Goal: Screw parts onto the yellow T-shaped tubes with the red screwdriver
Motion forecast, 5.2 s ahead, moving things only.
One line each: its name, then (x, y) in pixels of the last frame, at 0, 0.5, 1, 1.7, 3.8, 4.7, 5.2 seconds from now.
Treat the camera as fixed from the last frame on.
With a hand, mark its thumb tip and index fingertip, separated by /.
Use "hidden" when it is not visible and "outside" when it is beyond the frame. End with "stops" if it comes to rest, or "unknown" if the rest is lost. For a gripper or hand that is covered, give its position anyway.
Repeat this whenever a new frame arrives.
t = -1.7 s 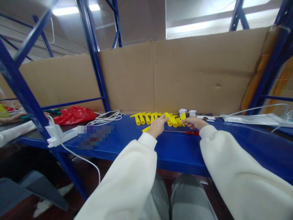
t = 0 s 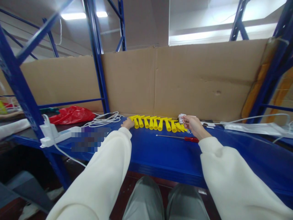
yellow T-shaped tube: (130, 121) (130, 122) (130, 122) (130, 122) (139, 110) (177, 123) (166, 125)
left hand: (133, 121)/(129, 118) (128, 119)/(123, 116) (122, 121)/(116, 117) (143, 121)/(146, 117) (135, 112)/(138, 110) (171, 131)/(175, 123) (165, 129)/(170, 122)
right hand: (180, 116)/(181, 117) (181, 117)/(182, 118) (182, 118)/(183, 119) (192, 118)/(193, 119) (190, 121)/(190, 121) (184, 119)/(182, 119) (176, 123)/(176, 124)

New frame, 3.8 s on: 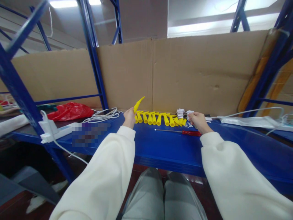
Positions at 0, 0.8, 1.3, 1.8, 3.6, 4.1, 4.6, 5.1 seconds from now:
yellow T-shaped tube: (137, 106) (175, 117) (164, 120) (154, 125) (159, 125) stops
left hand: (134, 108)/(136, 105) (169, 126)/(173, 118) (163, 123)/(168, 117) (160, 125)/(164, 121) (163, 125)/(166, 119) stops
right hand: (187, 115)/(188, 116) (181, 113)/(180, 114) (174, 118)/(174, 118) (188, 120)/(186, 122) (192, 124)/(198, 124) (192, 123)/(200, 123) (194, 124)/(199, 123) (191, 122)/(198, 123)

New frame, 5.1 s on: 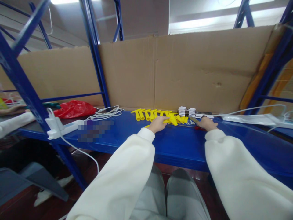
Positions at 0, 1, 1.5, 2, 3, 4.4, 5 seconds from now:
flat metal blade: (195, 120) (198, 121) (190, 116) (180, 118) (175, 119) (177, 121) (177, 122)
left hand: (166, 123)/(169, 118) (166, 123)/(169, 117) (166, 124)/(169, 118) (166, 123)/(170, 119) (166, 124)/(170, 118) (167, 124)/(175, 121) (169, 124)/(176, 121)
right hand: (192, 120)/(200, 121) (194, 118)/(200, 119) (194, 117)/(193, 119) (184, 117)/(184, 120) (178, 123)/(179, 125) (174, 122)/(177, 123) (173, 118)/(175, 118)

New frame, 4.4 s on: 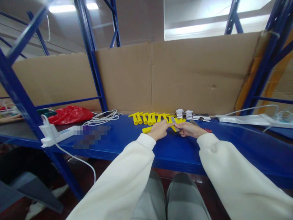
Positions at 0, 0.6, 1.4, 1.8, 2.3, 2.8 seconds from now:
right hand: (172, 125)/(175, 126) (171, 121)/(173, 121) (183, 124)/(182, 122) (185, 124)/(182, 122) (177, 122)/(177, 121) (177, 122)/(177, 123)

